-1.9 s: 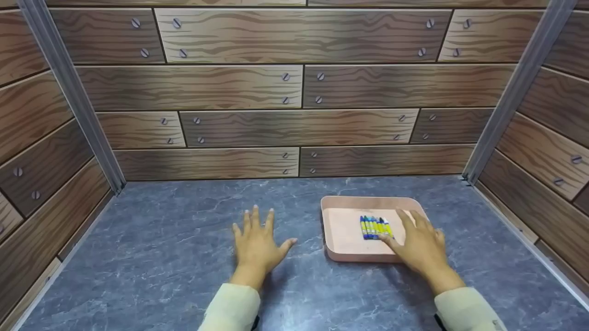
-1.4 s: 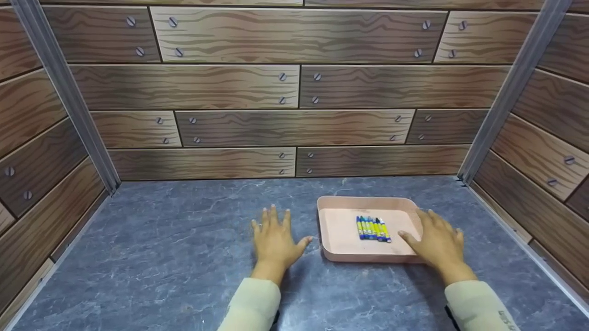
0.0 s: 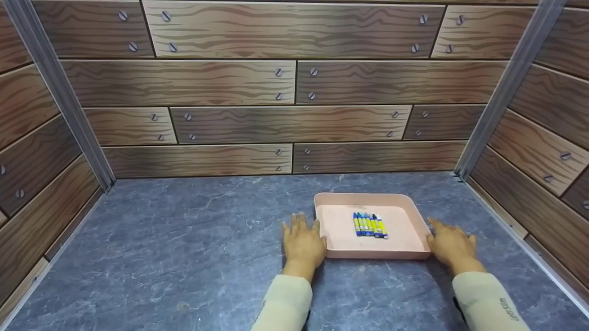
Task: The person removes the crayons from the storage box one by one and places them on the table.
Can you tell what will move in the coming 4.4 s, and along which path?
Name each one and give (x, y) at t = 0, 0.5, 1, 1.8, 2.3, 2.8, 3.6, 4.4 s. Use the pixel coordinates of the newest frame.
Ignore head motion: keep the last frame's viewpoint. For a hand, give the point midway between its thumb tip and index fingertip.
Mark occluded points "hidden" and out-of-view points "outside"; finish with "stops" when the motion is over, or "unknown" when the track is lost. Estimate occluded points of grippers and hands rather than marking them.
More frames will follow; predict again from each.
pink plastic tray: (371, 226) (365, 226) (351, 226) (325, 234) (304, 245) (293, 257) (287, 270) (287, 271)
left hand: (329, 230) (323, 230) (308, 231) (280, 241) (257, 253) (243, 267) (234, 280) (234, 274)
right hand: (432, 229) (425, 230) (411, 229) (386, 235) (368, 244) (358, 255) (355, 269) (354, 269)

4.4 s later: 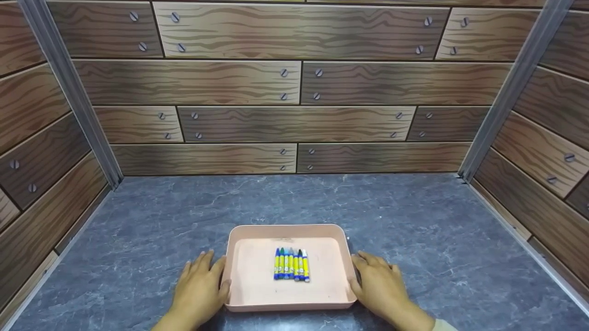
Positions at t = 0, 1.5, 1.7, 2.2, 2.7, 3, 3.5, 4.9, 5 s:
white crayon in yellow wrapper: (306, 266) (306, 266) (303, 266) (307, 267) (310, 267) (314, 259) (351, 245) (365, 270) (365, 269)
left hand: (239, 270) (241, 248) stops
right hand: (357, 267) (317, 260) (318, 263) (318, 269) (317, 263) (322, 254) (356, 240) (371, 260) (373, 253)

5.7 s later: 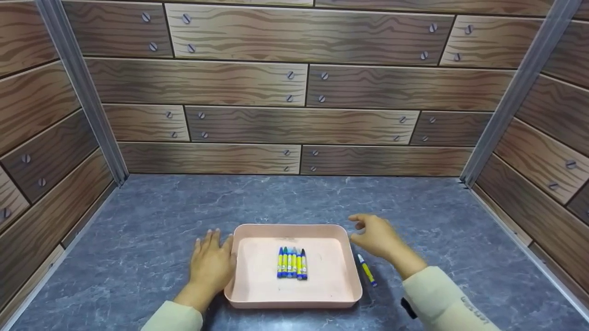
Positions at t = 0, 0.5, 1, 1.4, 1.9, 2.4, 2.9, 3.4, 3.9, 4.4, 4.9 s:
black crayon in yellow wrapper: (304, 264) (304, 264) (304, 264) (303, 262) (305, 262) (307, 261) (316, 246) (348, 233) (381, 246) (381, 267) (381, 271)
right hand: (357, 230) (330, 244) (316, 257) (314, 260) (314, 265) (316, 262) (325, 246) (355, 233) (387, 246) (390, 266) (388, 271)

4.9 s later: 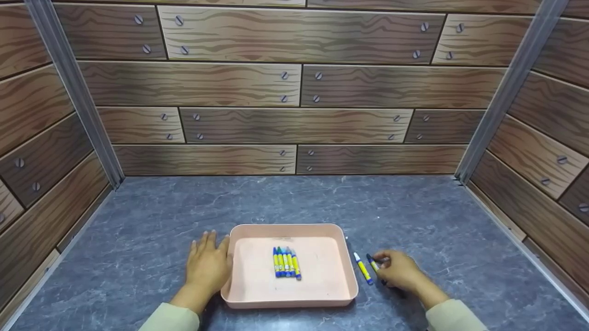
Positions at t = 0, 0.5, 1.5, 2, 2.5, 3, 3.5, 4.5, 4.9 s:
light gray crayon in yellow wrapper: (296, 265) (296, 265) (296, 265) (296, 265) (296, 265) (295, 263) (295, 262) (326, 235) (358, 234)
right hand: (384, 268) (384, 257) (345, 227) (320, 238) (307, 255) (305, 261) (304, 263) (333, 236) (365, 235)

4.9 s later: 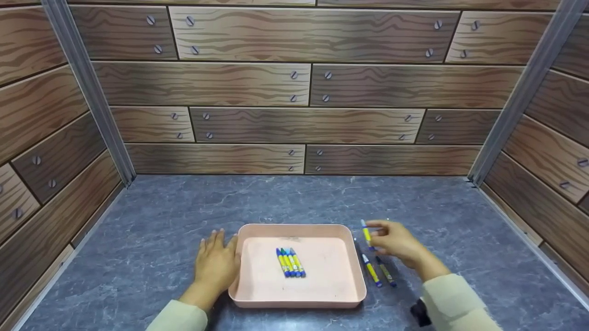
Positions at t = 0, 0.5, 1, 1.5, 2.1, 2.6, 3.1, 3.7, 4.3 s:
light gray crayon in yellow wrapper: (367, 235) (394, 257) (395, 267) stops
right hand: (374, 237) (401, 257) (404, 269) (405, 266) (397, 235) (373, 225) (342, 233) (311, 253) (304, 259)

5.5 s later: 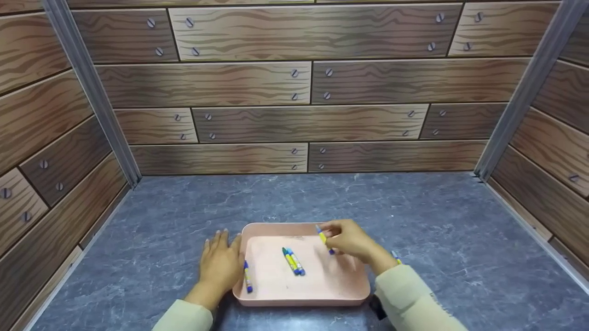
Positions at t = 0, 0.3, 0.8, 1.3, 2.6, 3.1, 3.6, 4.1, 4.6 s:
gray crayon in yellow wrapper: (325, 240) (350, 230) (394, 237) (411, 260) (412, 266) stops
right hand: (332, 238) (356, 229) (398, 236) (417, 259) (401, 230) (371, 222) (339, 232) (316, 248) (306, 256)

